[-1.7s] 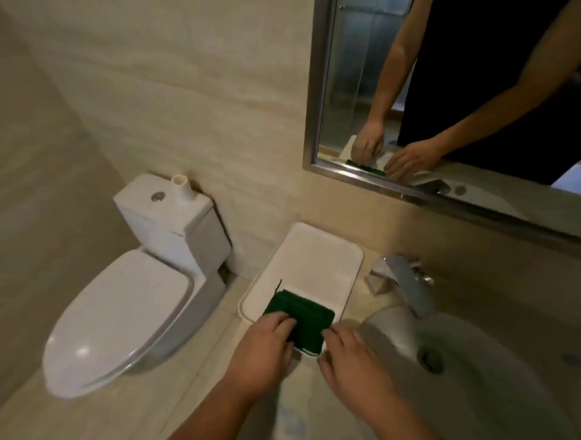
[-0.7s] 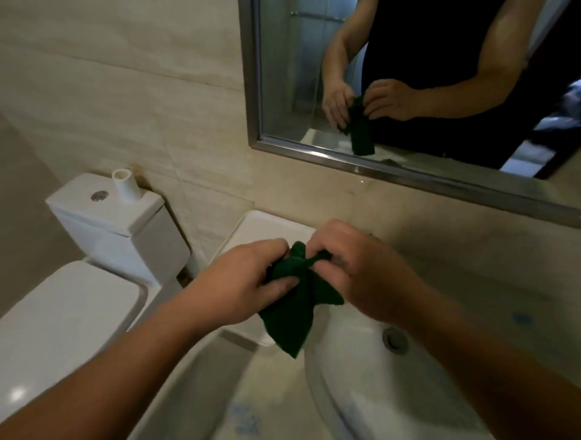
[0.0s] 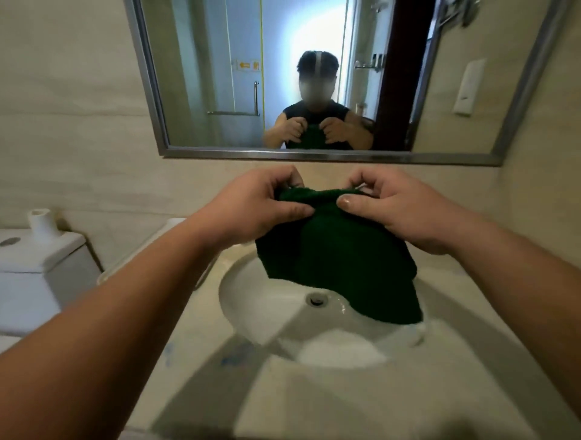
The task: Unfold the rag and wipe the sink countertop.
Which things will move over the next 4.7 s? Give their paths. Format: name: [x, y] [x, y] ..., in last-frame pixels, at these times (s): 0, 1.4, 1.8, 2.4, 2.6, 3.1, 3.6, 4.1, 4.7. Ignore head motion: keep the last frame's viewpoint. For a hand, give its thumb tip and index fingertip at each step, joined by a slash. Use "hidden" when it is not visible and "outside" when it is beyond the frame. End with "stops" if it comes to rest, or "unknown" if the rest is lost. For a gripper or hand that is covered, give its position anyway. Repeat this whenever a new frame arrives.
dark green rag: [338, 252] [555, 351] outside outside [553, 347] [417, 340] [512, 393] [378, 354] [490, 368]
left hand: [308, 209]/[297, 203] [516, 289]/[545, 304] [541, 374]/[521, 361] [457, 409]/[405, 370] [463, 413]/[405, 371] outside/[361, 392] outside/[361, 387] outside/[364, 383] outside/[387, 372]
right hand: [336, 200]/[338, 200] [551, 360]/[539, 285] outside outside [543, 362]/[549, 331] [401, 342]/[394, 341] [467, 332]/[475, 342] [378, 337]/[378, 346] [460, 351]/[458, 338]

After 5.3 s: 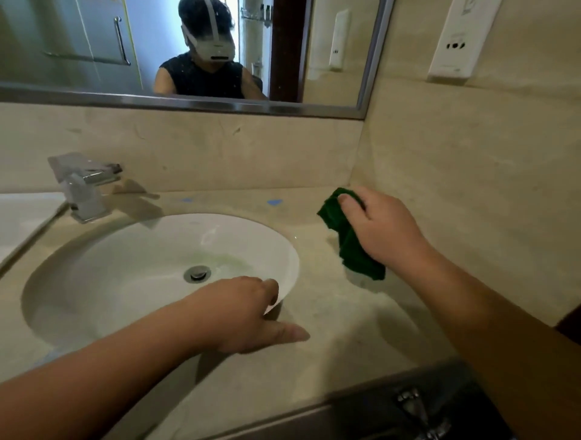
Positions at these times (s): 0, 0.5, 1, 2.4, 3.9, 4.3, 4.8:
dark green rag: [350, 236] [373, 240] [290, 216] [332, 223] [291, 196] [277, 200] [287, 214]
left hand: [308, 334]/[267, 308] [320, 298]/[285, 295] [302, 310]/[270, 308] [247, 237]/[252, 207] [206, 229]/[225, 201] [203, 228]/[224, 200] [211, 232]/[227, 199]
right hand: [341, 196]/[339, 211] [358, 242]/[362, 230] [295, 199]/[286, 194] [328, 233]/[321, 211] [292, 201]/[292, 189] [285, 190]/[277, 187] [288, 222]/[284, 209]

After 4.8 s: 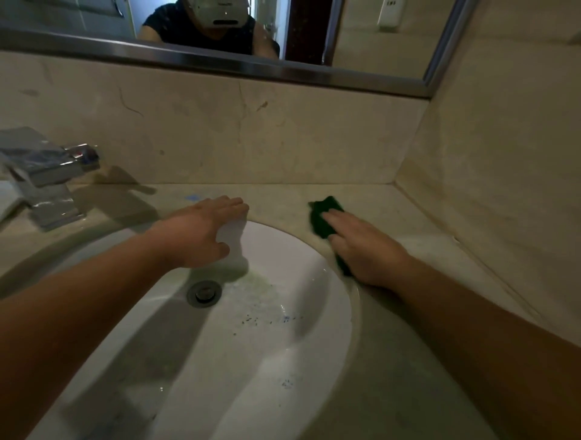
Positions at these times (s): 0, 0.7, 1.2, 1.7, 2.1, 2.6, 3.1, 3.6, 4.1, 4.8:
dark green rag: [328, 225] [306, 203] [221, 213] [210, 181] [147, 193] [209, 188] [245, 189] [235, 190] [190, 201] [259, 226]
left hand: [225, 245]/[248, 199] [114, 254]/[146, 211] [116, 253]/[148, 208] [120, 246]/[136, 194] [118, 233]/[121, 175] [135, 252]/[145, 199] [134, 252]/[150, 204] [135, 252]/[150, 202] [142, 249]/[147, 189] [142, 255]/[160, 198]
right hand: [330, 237]/[323, 217] [310, 204]/[308, 194] [218, 192]/[204, 186] [214, 188]/[208, 181] [158, 204]/[145, 190] [222, 201]/[214, 189] [259, 202]/[254, 186] [245, 195]/[243, 190] [187, 187]/[183, 187] [265, 211]/[250, 202]

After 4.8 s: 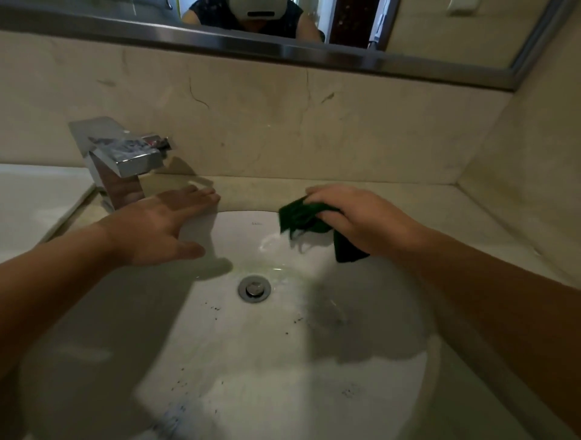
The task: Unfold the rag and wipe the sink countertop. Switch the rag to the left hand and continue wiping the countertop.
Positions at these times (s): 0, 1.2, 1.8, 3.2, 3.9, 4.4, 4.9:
dark green rag: [320, 224] [217, 205] [198, 259] outside hidden outside outside
left hand: [206, 248]/[220, 191] [201, 212]/[206, 195] [152, 129]/[184, 168] unknown
right hand: [328, 209]/[311, 198] [236, 145]/[211, 151] [283, 166]/[267, 176] outside unknown

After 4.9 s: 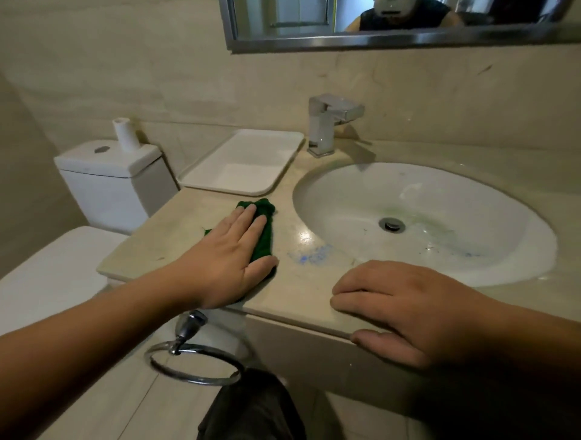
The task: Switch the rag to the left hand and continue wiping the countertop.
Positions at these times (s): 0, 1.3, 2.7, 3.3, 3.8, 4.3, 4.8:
dark green rag: [256, 234] [359, 294] [156, 248] [190, 216] [275, 218] [436, 333] [529, 329]
left hand: [277, 255]/[264, 209] [400, 293]/[392, 249] [172, 248]/[160, 217] [212, 212]/[190, 182] [303, 218]/[285, 190] [463, 337]/[473, 290] [580, 343]/[536, 305]
right hand: [350, 331]/[331, 302] [435, 364]/[407, 275] [326, 319]/[326, 235] [278, 292]/[289, 216] [315, 265]/[318, 213] [482, 244]/[457, 242] [532, 240]/[502, 231]

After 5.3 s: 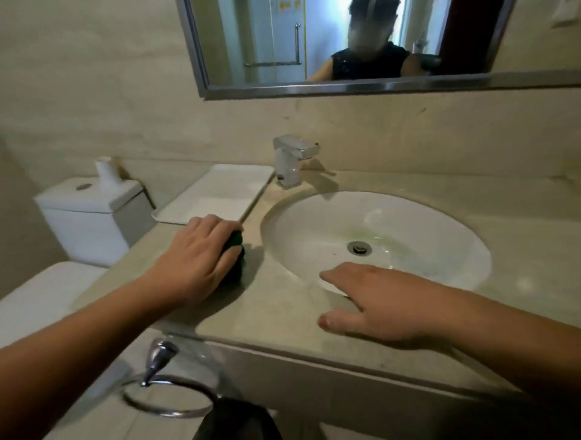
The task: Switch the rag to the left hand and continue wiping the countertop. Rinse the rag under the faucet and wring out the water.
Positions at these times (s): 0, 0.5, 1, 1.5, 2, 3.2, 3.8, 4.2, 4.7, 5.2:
dark green rag: [229, 257] [170, 258] [246, 250] [340, 223] [311, 200] [324, 198] [311, 202] [306, 206] [321, 201] [338, 200]
left hand: [238, 247]/[239, 231] [188, 256]/[179, 228] [266, 252]/[260, 222] [329, 187]/[341, 196] [305, 187]/[308, 186] [313, 190]/[312, 182] [295, 162]/[290, 167] [303, 166]/[309, 165] [310, 200]/[308, 193] [301, 175]/[296, 176]
right hand: [318, 317]/[316, 269] [250, 329]/[266, 257] [251, 322]/[269, 256] [345, 188]/[340, 185] [317, 143]/[327, 160] [333, 151]/[331, 155] [318, 158]/[324, 168] [312, 187]/[316, 182] [343, 142]/[339, 153] [372, 141]/[374, 152]

